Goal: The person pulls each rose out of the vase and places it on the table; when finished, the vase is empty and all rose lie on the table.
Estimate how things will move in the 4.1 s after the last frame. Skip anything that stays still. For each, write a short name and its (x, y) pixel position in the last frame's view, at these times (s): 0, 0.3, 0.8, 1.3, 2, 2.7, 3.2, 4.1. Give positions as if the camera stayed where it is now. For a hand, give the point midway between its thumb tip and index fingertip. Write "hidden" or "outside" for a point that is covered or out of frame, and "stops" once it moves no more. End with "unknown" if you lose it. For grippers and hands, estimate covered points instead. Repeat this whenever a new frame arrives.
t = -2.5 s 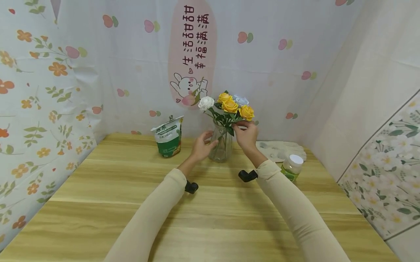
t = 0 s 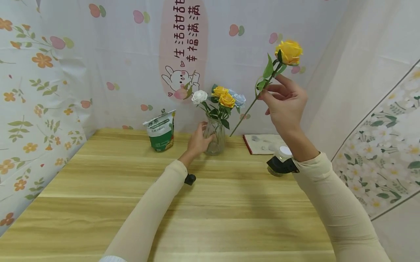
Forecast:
yellow rose: (289, 53) (286, 70) (271, 96) (254, 122) (246, 140) (244, 148) (243, 149) (240, 149)
right hand: (269, 80) (267, 95) (262, 118) (254, 140) (250, 156) (247, 161) (247, 162) (254, 158)

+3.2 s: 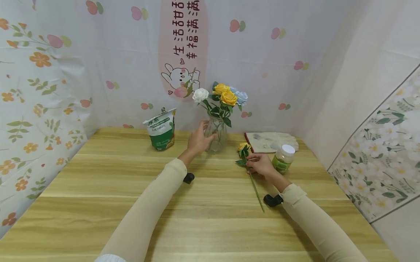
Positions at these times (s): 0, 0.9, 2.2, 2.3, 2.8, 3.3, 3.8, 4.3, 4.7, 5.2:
yellow rose: (228, 98) (228, 98) (228, 98) (228, 98) (227, 98) (226, 97) (231, 93) (238, 87) (241, 81) (250, 74)
right hand: (249, 161) (256, 157) (230, 119) (229, 118) (224, 117) (223, 116) (226, 112) (229, 105) (231, 100) (238, 94)

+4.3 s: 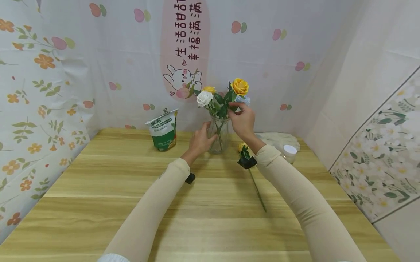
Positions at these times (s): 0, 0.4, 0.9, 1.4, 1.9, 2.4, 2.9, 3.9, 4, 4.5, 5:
yellow rose: (240, 87) (243, 82) (251, 75) (258, 76) (256, 77) (253, 92) (245, 104) (237, 130) (236, 132) (233, 139) (231, 142)
right hand: (231, 106) (233, 101) (240, 94) (242, 94) (242, 101) (243, 115) (241, 129) (237, 152) (236, 153) (235, 161) (232, 164)

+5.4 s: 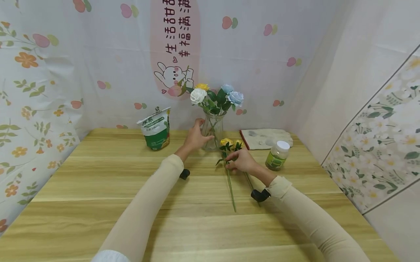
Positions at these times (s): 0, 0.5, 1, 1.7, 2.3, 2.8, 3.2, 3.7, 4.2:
light blue rose: (236, 98) (236, 98) (236, 98) (235, 98) (236, 93) (239, 88) (244, 85) (244, 83) (254, 79)
right hand: (227, 164) (230, 168) (234, 144) (225, 113) (226, 110) (230, 104) (233, 101) (233, 98) (239, 95)

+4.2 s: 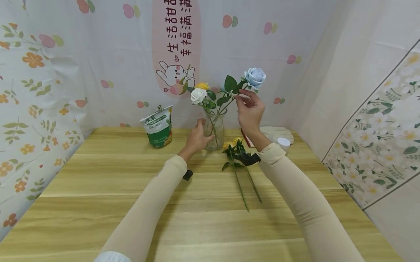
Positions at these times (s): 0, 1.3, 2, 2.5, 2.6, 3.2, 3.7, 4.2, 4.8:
light blue rose: (255, 77) (268, 75) (246, 97) (234, 113) (232, 117) (224, 134) (223, 142) (218, 146) (216, 149)
right hand: (240, 93) (253, 98) (240, 118) (233, 133) (232, 136) (225, 152) (224, 159) (219, 161) (218, 164)

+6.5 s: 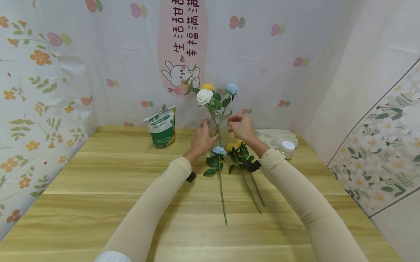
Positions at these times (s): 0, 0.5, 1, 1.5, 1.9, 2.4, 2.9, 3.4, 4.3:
light blue rose: (232, 90) (232, 90) (232, 90) (232, 90) (235, 90) (237, 88) (239, 86) (240, 82) (250, 75)
right hand: (231, 121) (232, 109) (228, 107) (227, 106) (228, 105) (231, 104) (232, 103) (234, 98) (240, 92)

